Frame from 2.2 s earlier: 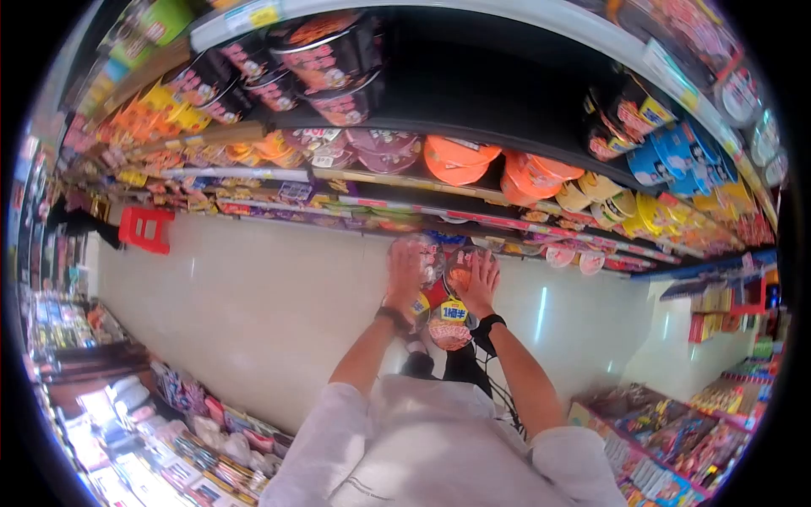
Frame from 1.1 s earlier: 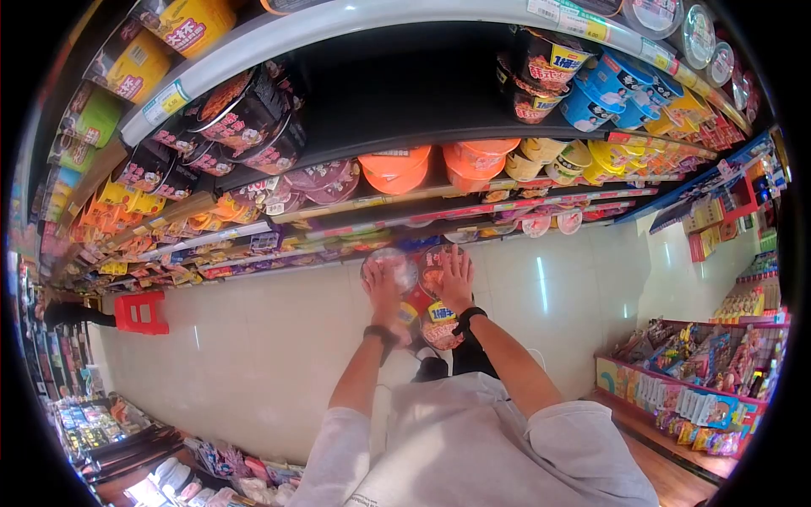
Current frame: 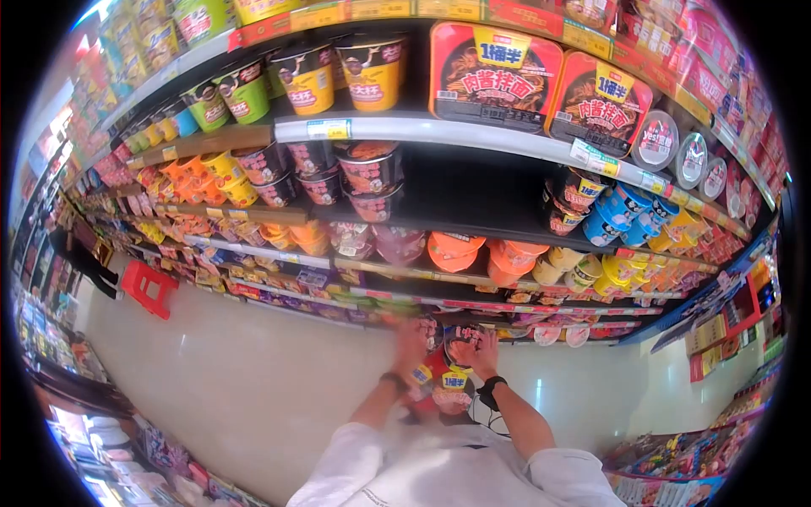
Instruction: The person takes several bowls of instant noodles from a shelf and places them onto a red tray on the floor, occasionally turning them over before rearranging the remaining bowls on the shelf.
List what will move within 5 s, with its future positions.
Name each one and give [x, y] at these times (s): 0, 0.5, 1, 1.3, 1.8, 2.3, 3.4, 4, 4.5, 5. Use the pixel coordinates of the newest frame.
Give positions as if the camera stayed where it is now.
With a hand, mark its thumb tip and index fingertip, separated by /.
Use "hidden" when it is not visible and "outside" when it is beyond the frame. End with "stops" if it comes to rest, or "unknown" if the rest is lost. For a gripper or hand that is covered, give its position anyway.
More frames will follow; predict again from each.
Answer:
stacked noodle bowls with yellow-label lid: [574, 203] [574, 203] [574, 203] [574, 203] [574, 203] [574, 203] [574, 203] [580, 202] [575, 195] [558, 219]
left hand: [429, 342]/[413, 316] [353, 454]/[355, 457] [382, 500]/[387, 490] [381, 506]/[386, 499] [398, 480]/[396, 475] [392, 435]/[394, 433] [560, 183]/[554, 177] [568, 175]/[561, 176] [557, 183]/[548, 178] [534, 235]/[528, 224]
right hand: [464, 349]/[485, 329] [544, 394]/[537, 395] [496, 412]/[496, 409] [527, 436]/[525, 437] [539, 479]/[533, 483] [515, 420]/[512, 420] [600, 201]/[620, 183] [596, 191]/[604, 176] [599, 200]/[613, 178] [578, 248]/[596, 215]

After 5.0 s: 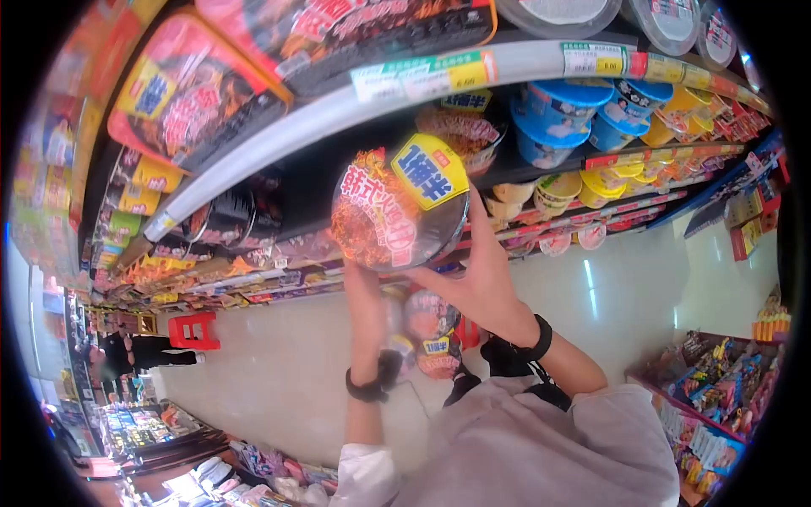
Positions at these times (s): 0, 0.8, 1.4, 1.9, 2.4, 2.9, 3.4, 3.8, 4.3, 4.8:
stacked noodle bowls with yellow-label lid: [400, 207] [362, 377] [387, 365] stops
stacked noodle bowls with yellow-label lid: [461, 132] [461, 132] [461, 132] [461, 132] [461, 132] [461, 132] [461, 132] [462, 130] [447, 161] [465, 265]
left hand: [357, 256]/[363, 227] [331, 396]/[339, 375] [366, 375]/[368, 363] [370, 382]/[373, 370] [378, 413]/[377, 407] [401, 337]/[400, 318] [427, 168]/[405, 152] [409, 120]/[417, 113] [393, 164]/[390, 147] [420, 304]/[405, 268]
right hand: [415, 273]/[465, 178] [370, 423]/[379, 383] [403, 385]/[410, 359] [417, 375]/[410, 362] [518, 345]/[514, 338] [538, 267]/[531, 255] [509, 175]/[517, 148] [482, 125]/[502, 115] [476, 164]/[489, 139] [499, 285]/[502, 244]

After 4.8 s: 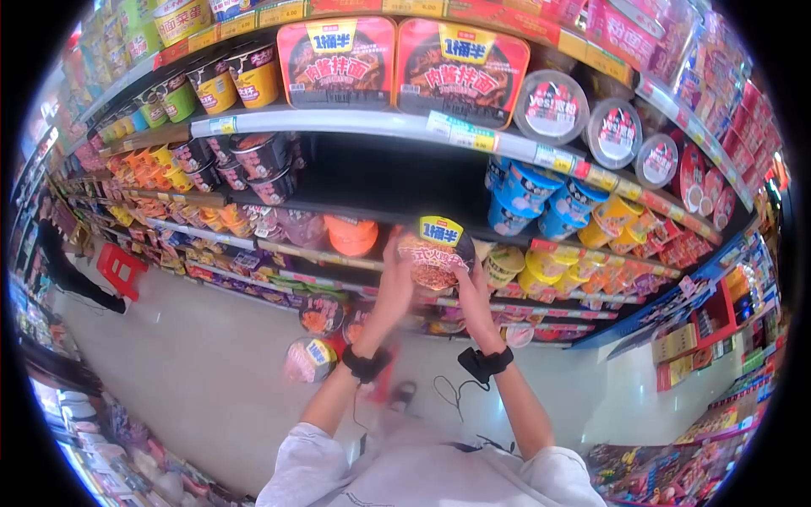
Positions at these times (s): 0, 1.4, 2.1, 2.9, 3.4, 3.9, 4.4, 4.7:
stacked noodle bowls with yellow-label lid: [436, 255] [360, 384] [357, 375] [352, 370] stops
left hand: [407, 254]/[399, 237] [344, 389]/[340, 387] [334, 371]/[333, 375] [330, 377]/[326, 373] [345, 392]/[342, 372] [345, 397]/[341, 368] [344, 374]/[341, 364] [353, 371]/[350, 362]
right hand: [459, 266]/[465, 247] [366, 393]/[385, 371] [361, 381]/[376, 365] [370, 375]/[376, 358] [345, 395]/[345, 376] [355, 406]/[356, 389] [358, 396]/[362, 380] [358, 387]/[363, 371]

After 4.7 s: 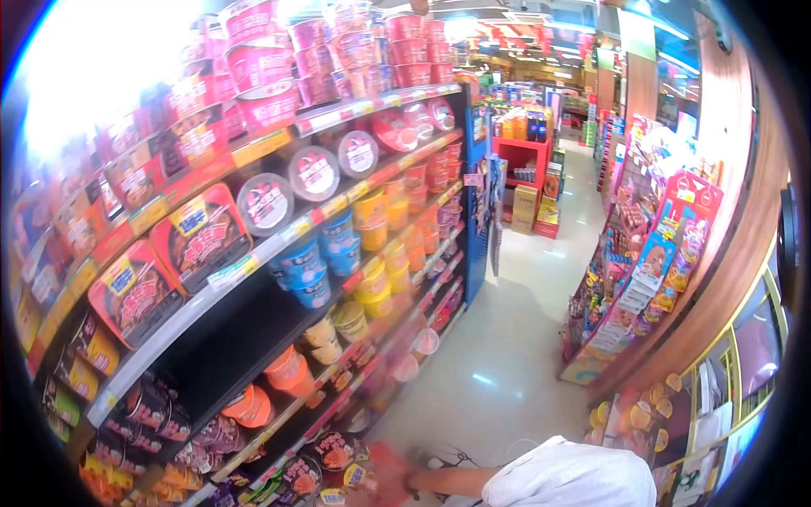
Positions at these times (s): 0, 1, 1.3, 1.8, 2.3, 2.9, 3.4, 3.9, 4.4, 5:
stacked noodle bowls with yellow-label lid: [361, 480] [362, 480] [360, 481] [361, 481] [366, 480] [374, 465] [289, 364] [256, 305] [256, 301] [257, 296]
left hand: [363, 478]/[353, 476] [370, 491]/[351, 484] [370, 495]/[350, 484] [377, 495]/[345, 480] [377, 499]/[347, 479] [389, 486]/[354, 466] [296, 400]/[274, 374] [259, 328]/[240, 305] [251, 321]/[248, 315] [251, 367]/[237, 356]
right hand: [379, 481]/[367, 470] [382, 489]/[368, 482] [377, 486]/[362, 476] [366, 472]/[360, 459] [372, 476]/[371, 464] [382, 453]/[379, 448] [303, 357]/[309, 339] [265, 302]/[272, 284] [261, 297]/[262, 294] [289, 345]/[286, 346]

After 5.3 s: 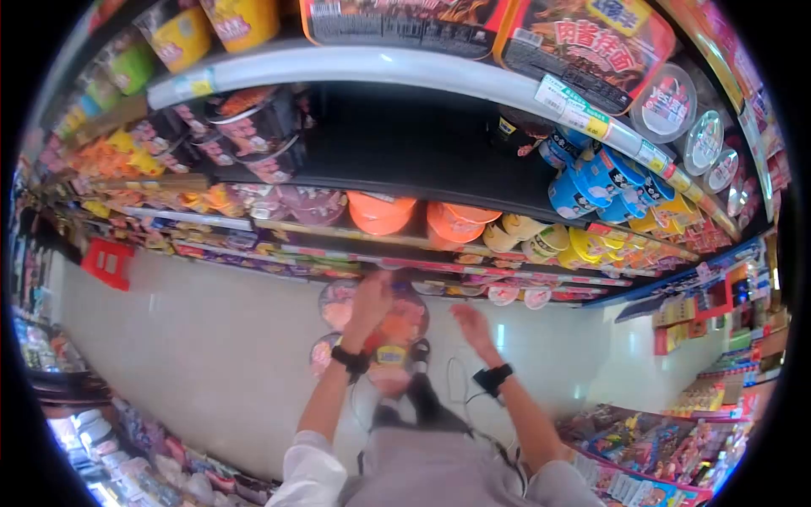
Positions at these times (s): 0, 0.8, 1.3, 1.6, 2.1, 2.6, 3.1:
black noodle bowl with pink lettering: [402, 316] [418, 315] [498, 261] [539, 193] [541, 173] stops
left hand: [392, 281]/[390, 269] [407, 320]/[400, 285] [486, 274]/[467, 229] [525, 191]/[503, 149] [523, 167]/[506, 136] [524, 166]/[508, 136] [527, 161]/[501, 134]
right hand: [458, 314]/[456, 305] [429, 320]/[433, 315] [519, 267]/[517, 271] [571, 195]/[558, 209] [571, 174]/[561, 199] [565, 174]/[549, 197] [560, 172]/[541, 190]

